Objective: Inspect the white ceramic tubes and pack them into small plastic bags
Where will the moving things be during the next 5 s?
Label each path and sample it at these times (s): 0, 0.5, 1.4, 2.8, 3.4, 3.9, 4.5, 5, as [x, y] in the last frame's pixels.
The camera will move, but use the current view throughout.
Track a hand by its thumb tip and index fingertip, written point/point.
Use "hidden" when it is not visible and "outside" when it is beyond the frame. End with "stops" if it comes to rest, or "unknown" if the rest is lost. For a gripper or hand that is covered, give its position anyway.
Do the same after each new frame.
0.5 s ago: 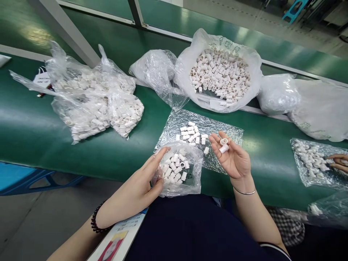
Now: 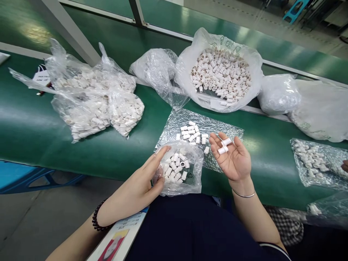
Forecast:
small clear plastic bag of tubes: [178, 169] [178, 169] [176, 169] [170, 173] [172, 172] [176, 174] [172, 174] [170, 173]
pair of white ceramic tubes: hidden [205, 138] [221, 139] hidden hidden hidden hidden hidden
pair of white ceramic tubes: hidden hidden hidden [196, 140] [217, 145] [198, 162] hidden hidden
right hand: [235, 136]/[220, 135] [207, 141]/[201, 135] [237, 130]/[221, 129] [199, 145]/[194, 141] [229, 136]/[217, 134] [217, 157]/[190, 148] [201, 139]/[198, 135] [197, 136]/[193, 130]

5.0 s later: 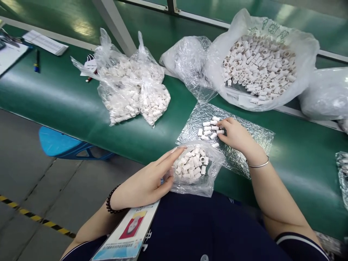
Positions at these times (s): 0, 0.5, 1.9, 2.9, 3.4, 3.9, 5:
small clear plastic bag of tubes: [195, 167] [195, 168] [199, 168] [195, 168] [196, 166] [196, 170] [187, 168]
pair of white ceramic tubes: [220, 130] [225, 131] [245, 145] hidden hidden hidden hidden
pair of white ceramic tubes: hidden hidden hidden [215, 136] [244, 141] [228, 159] hidden
left hand: [174, 175]/[189, 147] [175, 174]/[189, 147] [179, 174]/[191, 147] [172, 174]/[187, 152] [176, 172]/[190, 148] [178, 173]/[190, 146] [163, 171]/[175, 147]
right hand: [220, 133]/[216, 126] [224, 135]/[221, 128] [265, 140]/[245, 134] [218, 137]/[212, 137] [260, 134]/[243, 131] [234, 171]/[219, 144] [210, 144]/[207, 139]

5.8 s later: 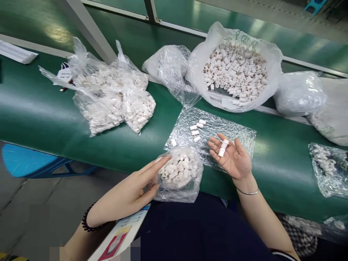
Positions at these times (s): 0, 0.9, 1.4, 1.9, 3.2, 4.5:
small clear plastic bag of tubes: [179, 174] [184, 176] [185, 175] [186, 175] [186, 174] [187, 178]
pair of white ceramic tubes: [196, 136] [196, 137] [219, 141] [224, 143] hidden hidden
pair of white ceramic tubes: [201, 123] [201, 123] [201, 123] [201, 123] [209, 123] hidden
left hand: [160, 183]/[173, 157] [161, 187]/[182, 169] [163, 184]/[183, 167] [165, 185]/[183, 164] [164, 187]/[185, 170] [166, 190]/[186, 166]
right hand: [237, 137]/[222, 136] [193, 139]/[193, 134] [229, 132]/[218, 131] [230, 139]/[220, 134] [208, 125]/[204, 124] [200, 142]/[190, 136]

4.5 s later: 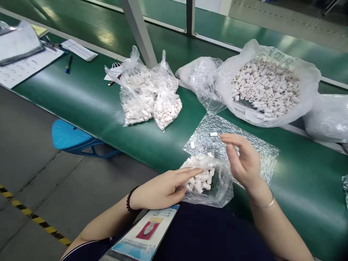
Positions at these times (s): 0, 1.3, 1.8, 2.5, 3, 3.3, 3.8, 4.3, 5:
small clear plastic bag of tubes: [206, 181] [204, 181] [207, 179] [210, 179] [205, 179] [208, 185] hidden [271, 167] hidden
pair of white ceramic tubes: hidden hidden [250, 157] [261, 167] hidden hidden hidden hidden hidden
left hand: [184, 189]/[207, 170] [185, 188]/[209, 173] [191, 185]/[208, 172] [194, 181]/[209, 160] [173, 169]/[184, 150] [184, 187]/[185, 188] [193, 189]/[207, 162] unknown
right hand: [226, 150]/[217, 142] [200, 141]/[198, 141] [263, 148]/[247, 140] [275, 157]/[259, 151] [234, 161]/[228, 155] [223, 160]/[213, 159] [302, 178]/[278, 176] outside outside

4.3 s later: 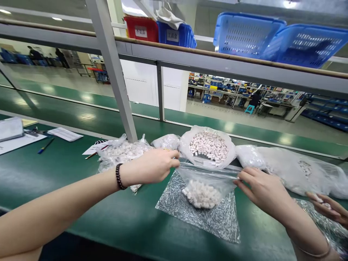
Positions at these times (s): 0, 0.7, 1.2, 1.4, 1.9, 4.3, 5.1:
small clear plastic bag of tubes: [204, 188] [209, 190] [209, 202] [206, 198] [201, 203] [209, 204] [199, 204]
right hand: [234, 181]/[241, 182] [254, 191]/[262, 195] [200, 199]/[200, 197] [208, 200]/[212, 177] [222, 175]/[215, 185] [202, 193]/[203, 180] [198, 197]/[202, 189]

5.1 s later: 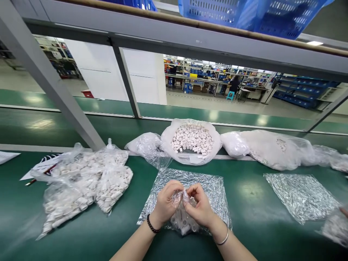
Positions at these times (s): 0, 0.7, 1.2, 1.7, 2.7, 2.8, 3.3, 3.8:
small clear plastic bag of tubes: [184, 216] [188, 213] [196, 205] [194, 208] [184, 217] [195, 202] [196, 193] [194, 196]
right hand: [184, 204]/[187, 193] [195, 183]/[195, 188] [194, 184]/[191, 184] [193, 180]/[197, 183] [184, 202]/[182, 191] [193, 190]/[193, 185] [190, 199]/[194, 177] [194, 196]/[190, 197]

